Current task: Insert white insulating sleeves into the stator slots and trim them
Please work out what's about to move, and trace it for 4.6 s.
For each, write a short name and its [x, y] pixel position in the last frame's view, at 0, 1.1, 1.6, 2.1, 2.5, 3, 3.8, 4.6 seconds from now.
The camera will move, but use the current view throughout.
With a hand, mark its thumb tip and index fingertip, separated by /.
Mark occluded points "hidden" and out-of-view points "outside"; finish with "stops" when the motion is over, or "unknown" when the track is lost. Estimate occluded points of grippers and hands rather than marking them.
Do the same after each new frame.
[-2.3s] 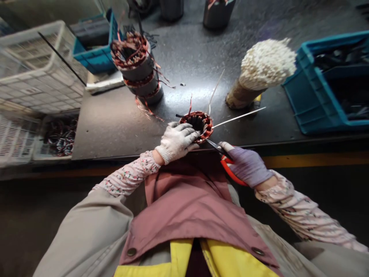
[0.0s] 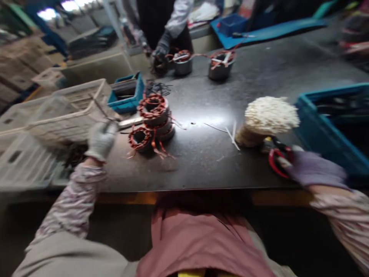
red-handled scissors: [278, 156] [295, 164] stops
copper-wound stator: [154, 111] [204, 152] [200, 154] [204, 161] [204, 159] [212, 157] stops
white insulating sleeve: hidden hidden hidden [242, 186] [240, 183] [229, 196] [220, 181] [220, 176]
left hand: [124, 118]/[126, 118] [204, 169]/[204, 156] [230, 168]/[226, 166] [200, 176]/[204, 166] [202, 174]/[204, 166] [205, 172]/[212, 160] [212, 172]/[214, 165] [216, 173]/[218, 173]
right hand: [277, 156]/[284, 162] [349, 124]/[333, 119] unknown

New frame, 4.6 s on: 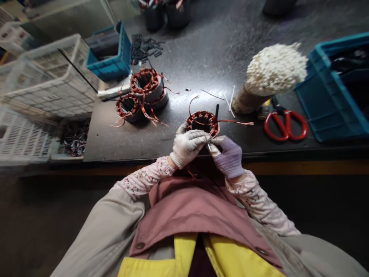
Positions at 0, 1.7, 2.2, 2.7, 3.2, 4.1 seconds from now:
copper-wound stator: [202, 126] [205, 130] [206, 132] [209, 131] [210, 129] [211, 127]
white insulating sleeve: [210, 142] [222, 159] [245, 148] [261, 137] stops
left hand: [207, 141]/[209, 141] [194, 139]/[202, 134] [203, 151]/[211, 142] [205, 149]/[211, 143] [205, 143]/[212, 139] [209, 143]/[213, 132]
right hand: [209, 146]/[208, 148] [259, 103]/[257, 105] [252, 93]/[257, 85] unknown

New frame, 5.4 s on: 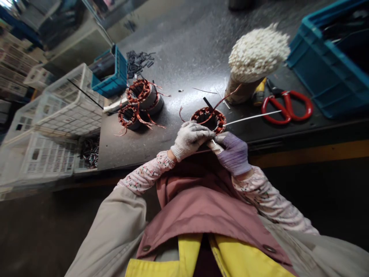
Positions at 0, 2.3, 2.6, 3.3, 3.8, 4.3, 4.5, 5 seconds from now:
white insulating sleeve: [212, 140] [243, 126] [241, 111] stops
white insulating sleeve: hidden hidden [243, 133] [215, 149] [206, 132] [210, 139] stops
left hand: [211, 137]/[213, 136] [195, 141]/[201, 132] [201, 137]/[206, 127] [202, 138]/[208, 129] [203, 137]/[207, 120] [204, 135]/[207, 131] stops

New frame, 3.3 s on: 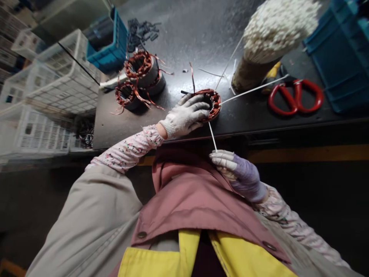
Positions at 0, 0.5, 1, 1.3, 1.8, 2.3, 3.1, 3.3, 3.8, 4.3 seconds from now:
red-handled scissors: [294, 93] [294, 93] [294, 93] [294, 93] [294, 93] [294, 93] [298, 110] [265, 151] [240, 139] [239, 135]
copper-wound stator: [206, 105] [204, 105] [203, 105] [202, 104] [202, 104] [204, 109] [197, 113] stops
white insulating sleeve: [213, 137] [205, 119] [209, 126] [210, 128] [211, 126] [212, 131] [224, 134] [224, 134] hidden hidden
left hand: [201, 124]/[208, 115] [202, 123]/[209, 105] [203, 120]/[207, 117] [203, 121]/[207, 117] [203, 121]/[208, 117] [204, 123]/[209, 123] [199, 132]/[201, 122] [200, 132]/[200, 127] [200, 132]/[200, 128] [195, 132]/[195, 128]
right hand: [218, 165]/[211, 161] [206, 140]/[200, 136] [205, 127]/[207, 130] [205, 128]/[207, 131] [207, 131]/[213, 134] [215, 110]/[223, 125] [284, 120]/[297, 109] [260, 145]/[259, 131] [232, 139]/[228, 126] [234, 133]/[231, 119]

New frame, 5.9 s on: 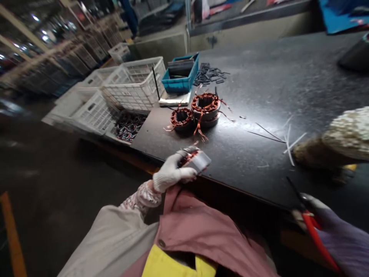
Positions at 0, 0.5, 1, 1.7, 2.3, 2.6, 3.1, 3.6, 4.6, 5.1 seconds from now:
red-handled scissors: hidden [292, 212] [294, 182] [315, 192] stops
copper-wound stator: [195, 160] [179, 108] [184, 99] stops
copper-wound stator: [206, 106] [206, 106] [212, 103] [243, 154] [242, 163] [245, 163] [243, 163] [245, 163] [248, 161] [250, 160]
left hand: [199, 170]/[200, 147] [187, 119]/[188, 101] [214, 115]/[212, 97] [233, 172]/[248, 156] [231, 172]/[237, 161] [229, 171]/[236, 160] [229, 174]/[233, 167] [224, 174]/[236, 161] [230, 171]/[239, 167] [236, 174]/[240, 167]

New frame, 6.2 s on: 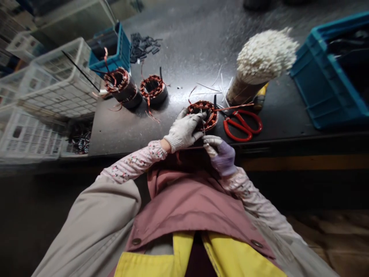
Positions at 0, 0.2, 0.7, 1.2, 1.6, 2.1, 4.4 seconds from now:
copper-wound stator: [202, 116] [203, 118] [202, 117] [203, 117] [206, 120] [204, 119] [210, 118]
white insulating sleeve: [204, 128] [206, 132] [208, 133] [210, 136] [208, 136] [215, 151] [215, 151]
left hand: [200, 133]/[204, 116] [199, 131]/[202, 116] [204, 130]/[209, 130] [204, 130]/[208, 130] [207, 136]/[208, 118] [200, 139]/[205, 124] [202, 130]/[207, 129]
right hand: [208, 147]/[206, 146] [207, 139]/[206, 138] [205, 134]/[206, 136] [205, 132]/[208, 131] [217, 144]/[215, 152] [221, 129]/[220, 116] [258, 158]/[250, 151]

